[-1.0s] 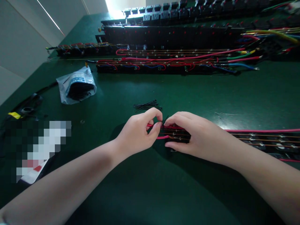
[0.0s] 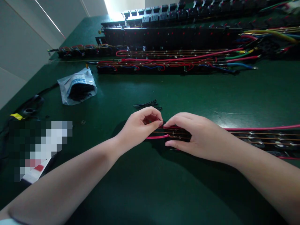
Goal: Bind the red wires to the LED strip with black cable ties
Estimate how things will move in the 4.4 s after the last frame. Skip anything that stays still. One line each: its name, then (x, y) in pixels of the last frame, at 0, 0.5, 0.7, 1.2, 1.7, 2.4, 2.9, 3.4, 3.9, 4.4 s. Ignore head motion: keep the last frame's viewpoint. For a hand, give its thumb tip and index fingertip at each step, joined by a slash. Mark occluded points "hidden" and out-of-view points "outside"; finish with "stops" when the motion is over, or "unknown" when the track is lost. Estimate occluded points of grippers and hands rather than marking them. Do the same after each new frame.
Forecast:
black cable tie: (163, 123) (162, 124) (162, 124) (161, 118) (161, 124) (160, 122) (160, 123) (160, 124) (160, 120) (159, 117)
left hand: (162, 123)/(163, 123) (161, 122)/(162, 122) (161, 122)/(163, 122) (164, 128)/(153, 133) (163, 125)/(160, 132) (164, 122)/(165, 127) (164, 122)/(166, 126) (162, 121)/(161, 123) (162, 123)/(161, 124) (161, 124)/(152, 133)
right hand: (167, 143)/(164, 129) (166, 145)/(164, 131) (165, 146)/(163, 132) (165, 146)/(171, 134) (165, 146)/(174, 137) stops

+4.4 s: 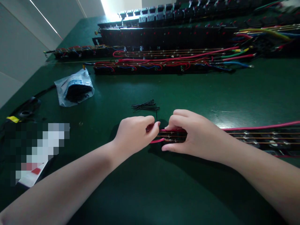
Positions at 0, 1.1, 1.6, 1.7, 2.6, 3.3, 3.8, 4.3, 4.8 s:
black LED strip with red wires: (234, 136) (232, 133) (228, 132) (228, 134) (234, 135) (248, 127) (248, 127) (248, 131) (243, 132)
left hand: (159, 123)/(150, 133) (149, 123)/(153, 123) (148, 120)/(148, 130) (149, 121)/(148, 131) (159, 125)/(149, 135) (155, 114)/(153, 110) (161, 125)/(153, 122) (148, 107)/(147, 116) (144, 108)/(142, 102)
right hand: (163, 147)/(171, 134) (164, 143)/(172, 133) (164, 143)/(172, 131) (164, 143)/(171, 131) (164, 143)/(172, 132) (171, 129)/(174, 120) (173, 134)/(171, 125) (169, 138)/(168, 129) (169, 138)/(173, 131)

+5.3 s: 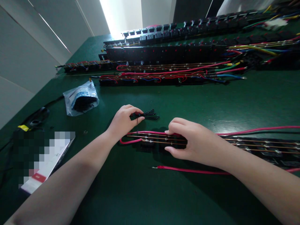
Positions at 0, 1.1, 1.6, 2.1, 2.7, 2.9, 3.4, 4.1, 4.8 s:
black cable tie: hidden (142, 117) (135, 101) (166, 128) (170, 127) (169, 129) (169, 132) (166, 145) (174, 139)
left hand: (142, 117)/(143, 113) (141, 116)/(140, 117) (135, 103)/(135, 107) (156, 129)/(156, 133) (169, 143)/(157, 129) (167, 147)/(153, 131) (172, 150)/(152, 137) (173, 153)/(151, 142) (173, 154)/(151, 142)
right hand: (168, 146)/(172, 141) (168, 146)/(171, 140) (169, 147)/(172, 140) (169, 130)/(168, 132) (170, 126)/(172, 126) (169, 126)/(173, 127) (169, 128)/(173, 129) (171, 146)/(171, 149) (175, 136)/(179, 138)

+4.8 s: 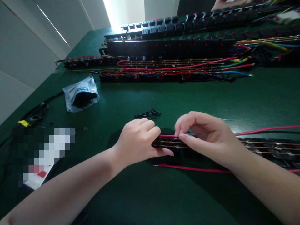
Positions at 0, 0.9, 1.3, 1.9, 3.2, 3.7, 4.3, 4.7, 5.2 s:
black LED strip with red wires: (243, 144) (238, 145) (238, 144) (237, 145) stops
black cable tie: (177, 137) (169, 144) (165, 144) (165, 143) (166, 137) stops
left hand: (175, 153)/(153, 139) (174, 150)/(152, 140) (173, 149)/(154, 140) (171, 148)/(158, 135) (169, 145)/(168, 130) (159, 132)/(167, 131) (163, 133)/(164, 133) stops
right hand: (178, 135)/(182, 137) (173, 143)/(175, 147) (168, 145)/(171, 150) (167, 144)/(171, 149) (170, 139)/(169, 141) (168, 136)/(166, 139) stops

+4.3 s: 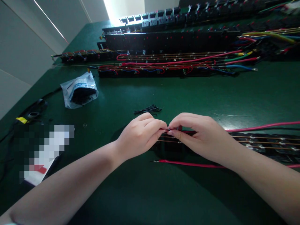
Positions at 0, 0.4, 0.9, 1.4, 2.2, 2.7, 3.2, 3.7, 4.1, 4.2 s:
left hand: (164, 129)/(165, 129) (164, 128)/(165, 128) (163, 129)/(165, 129) (164, 130)/(167, 129) (171, 138)/(172, 134) (169, 137)/(172, 136) (168, 135)/(168, 138) (159, 125)/(163, 126) stops
right hand: (170, 129)/(169, 134) (170, 130)/(170, 134) (170, 130)/(169, 134) (173, 129)/(168, 133) (174, 131)/(172, 136) (173, 131)/(171, 135) (171, 132)/(171, 135) (173, 134)/(165, 128) (174, 133)/(168, 132) (174, 132)/(168, 131)

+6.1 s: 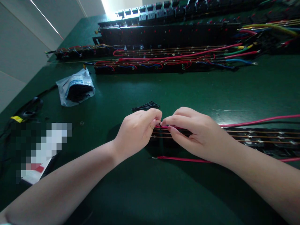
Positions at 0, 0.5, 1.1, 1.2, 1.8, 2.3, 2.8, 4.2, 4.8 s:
black LED strip with red wires: (237, 135) (237, 135) (238, 135) (239, 135) (239, 133) (238, 134) (233, 144) (236, 134) (236, 133)
left hand: (157, 117)/(159, 123) (158, 117)/(158, 121) (159, 122)/(161, 124) (159, 121)/(162, 124) (159, 119)/(162, 123) (150, 117)/(160, 114) (161, 145)/(163, 131) (158, 141)/(160, 128) (159, 137)/(160, 130)
right hand: (171, 127)/(161, 128) (171, 127)/(163, 131) (171, 125)/(165, 130) (171, 125)/(165, 131) (171, 125)/(166, 131) (170, 123)/(163, 124) (159, 128)/(160, 130) (159, 122)/(163, 128) (164, 123)/(165, 128)

